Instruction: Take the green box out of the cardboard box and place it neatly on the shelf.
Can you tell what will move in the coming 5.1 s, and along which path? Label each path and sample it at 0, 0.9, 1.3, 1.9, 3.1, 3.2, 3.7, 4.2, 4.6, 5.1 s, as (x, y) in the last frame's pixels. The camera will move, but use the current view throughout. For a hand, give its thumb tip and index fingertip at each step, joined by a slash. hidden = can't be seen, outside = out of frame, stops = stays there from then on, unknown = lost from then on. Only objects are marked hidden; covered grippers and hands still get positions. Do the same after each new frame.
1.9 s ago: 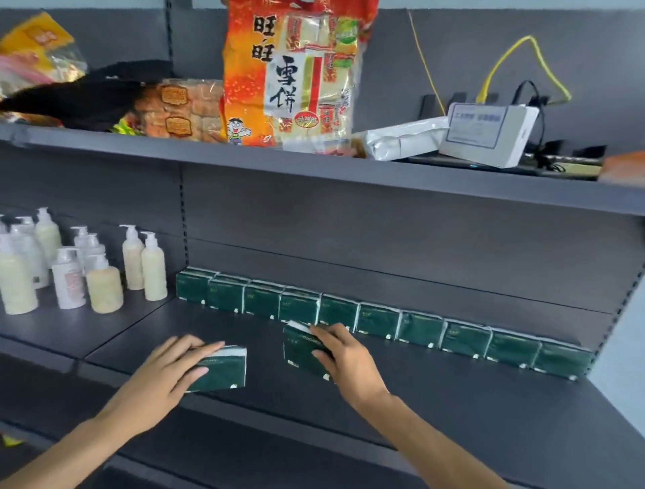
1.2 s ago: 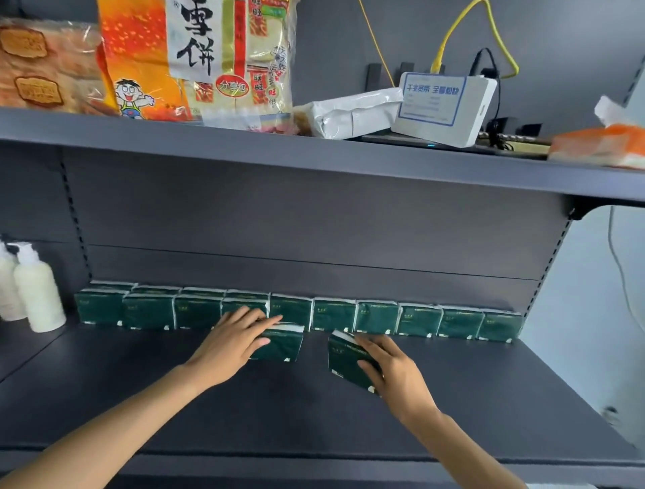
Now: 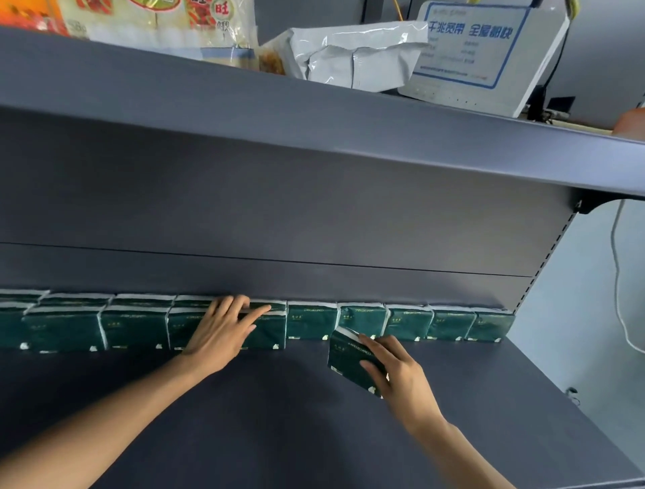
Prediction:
small green box: (354, 361) (337, 340) (312, 333) stops
left hand: (248, 329)/(263, 303) (251, 326)/(254, 314) (249, 326)/(253, 315) (248, 326)/(253, 315) (147, 437)/(129, 381) (97, 482)/(73, 422) unknown
right hand: (365, 359)/(361, 337) (346, 337)/(339, 317) (318, 332)/(312, 314) (327, 336)/(325, 315) (217, 400)/(204, 349) (181, 431)/(164, 375) outside unknown

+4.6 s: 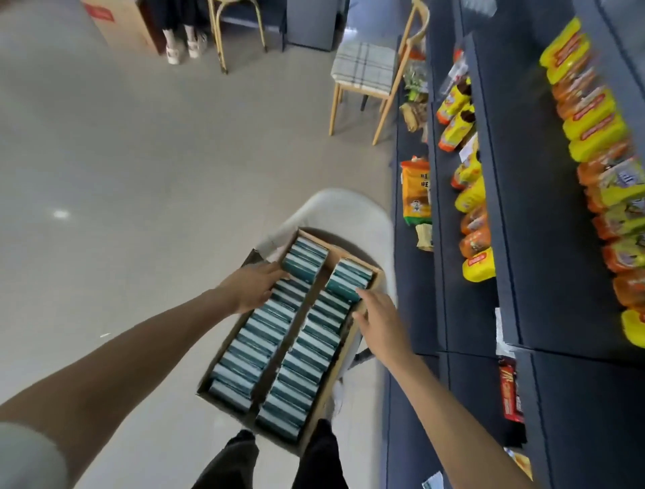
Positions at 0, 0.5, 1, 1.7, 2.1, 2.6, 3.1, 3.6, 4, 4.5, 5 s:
small green box: (299, 269) (299, 269) (303, 275) (375, 247) outside hidden hidden hidden hidden hidden outside
small green box: (345, 287) (345, 287) (341, 289) (435, 293) outside hidden hidden hidden hidden hidden hidden
left hand: (282, 287)/(293, 272) (292, 275)/(301, 255) (289, 276)/(297, 263) (368, 236)/(392, 217) outside unknown
right hand: (355, 315)/(359, 292) (343, 305)/(348, 285) (348, 302)/(352, 290) (445, 306)/(457, 275) outside unknown

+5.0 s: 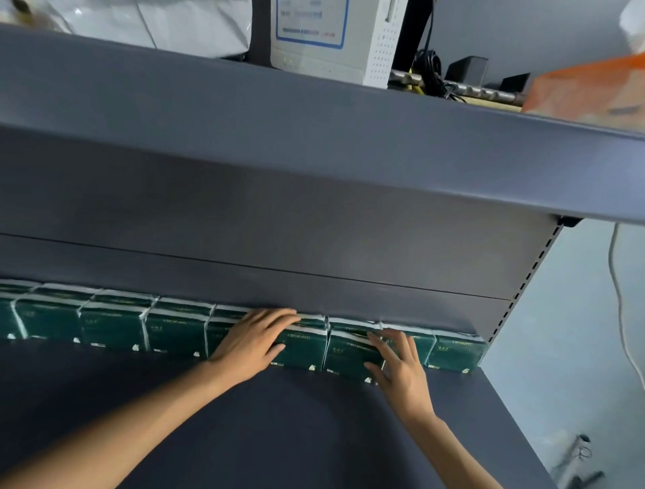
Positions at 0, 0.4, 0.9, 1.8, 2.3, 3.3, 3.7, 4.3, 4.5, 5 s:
small green box: (352, 356) (347, 353) (348, 352) (354, 343) stops
left hand: (284, 347)/(296, 316) (283, 347)/(287, 319) (288, 344)/(290, 322) (44, 437)/(41, 370) unknown
right hand: (368, 367)/(370, 337) (365, 358)/(361, 336) (364, 358)/(364, 334) (157, 398)/(155, 340) outside unknown

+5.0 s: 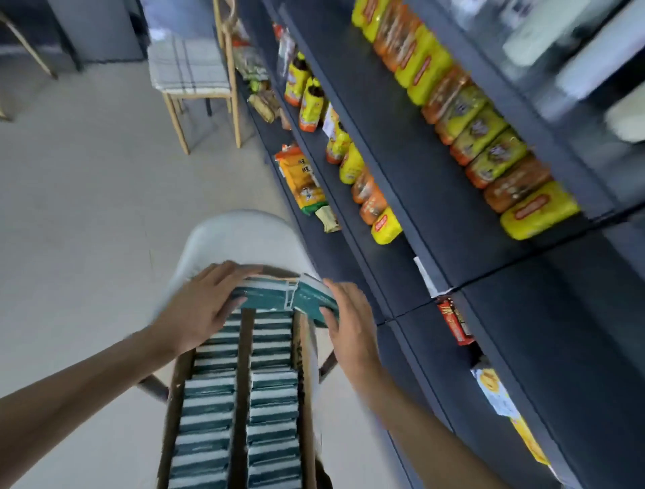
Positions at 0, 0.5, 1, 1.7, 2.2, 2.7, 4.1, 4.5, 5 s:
small green box: (262, 294) (574, 366) outside hidden hidden hidden outside outside outside
small green box: (315, 300) outside hidden hidden hidden hidden hidden hidden hidden
left hand: (246, 296)/(259, 268) (602, 366)/(614, 327) unknown
right hand: (326, 308)/(327, 282) outside unknown

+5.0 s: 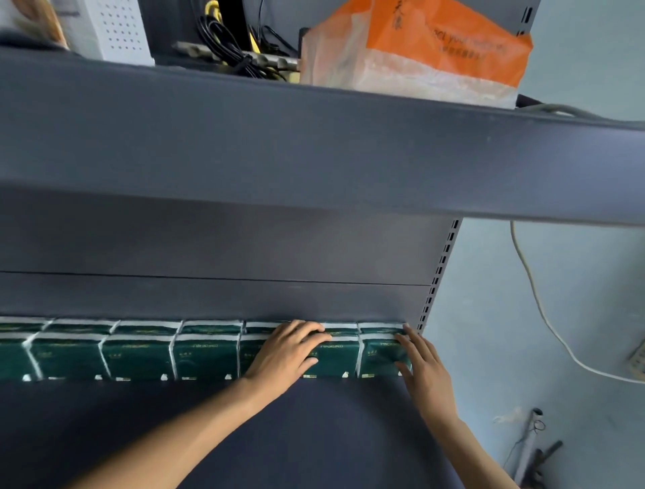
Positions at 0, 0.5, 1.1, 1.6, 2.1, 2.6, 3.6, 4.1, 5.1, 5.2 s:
left hand: (316, 364)/(327, 337) (310, 352)/(313, 323) (98, 393)/(97, 338) outside unknown
right hand: (397, 371)/(396, 340) (360, 356)/(365, 329) (180, 369)/(186, 326) outside unknown

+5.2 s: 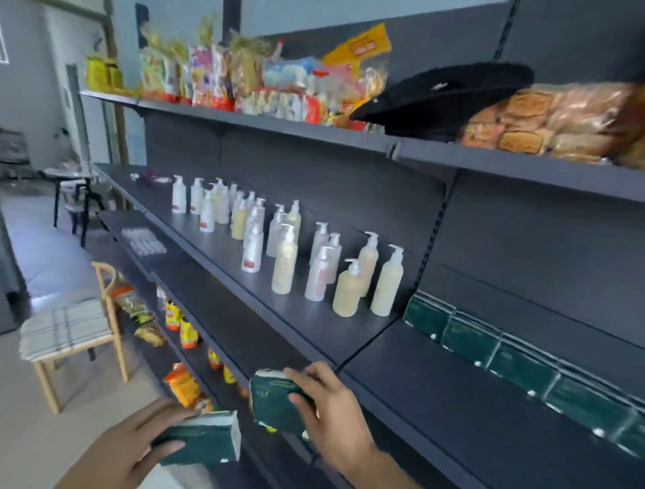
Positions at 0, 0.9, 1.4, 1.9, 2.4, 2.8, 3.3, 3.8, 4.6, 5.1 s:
small green box: (202, 439) (472, 378) (430, 334) (424, 325) (426, 326) stops
small green box: (278, 403) (587, 423) (532, 393) (485, 357) (475, 345) (463, 345) stops
left hand: (176, 442)/(191, 416) (478, 372)/(476, 356) (426, 328)/(432, 318) (420, 318)/(428, 309) (419, 330)/(426, 310) (419, 329)/(426, 307) (417, 323)/(425, 306) (428, 321)/(435, 301) (451, 368)/(458, 333) (367, 456)/(363, 401)
right hand: (293, 392)/(285, 369) (609, 427)/(599, 393) (548, 395)/(542, 370) (500, 352)/(493, 343) (488, 346)/(485, 335) (475, 351)/(476, 333) (480, 355)/(484, 335) (481, 345)/(487, 328) (506, 383)/(504, 338) (426, 447)/(409, 386)

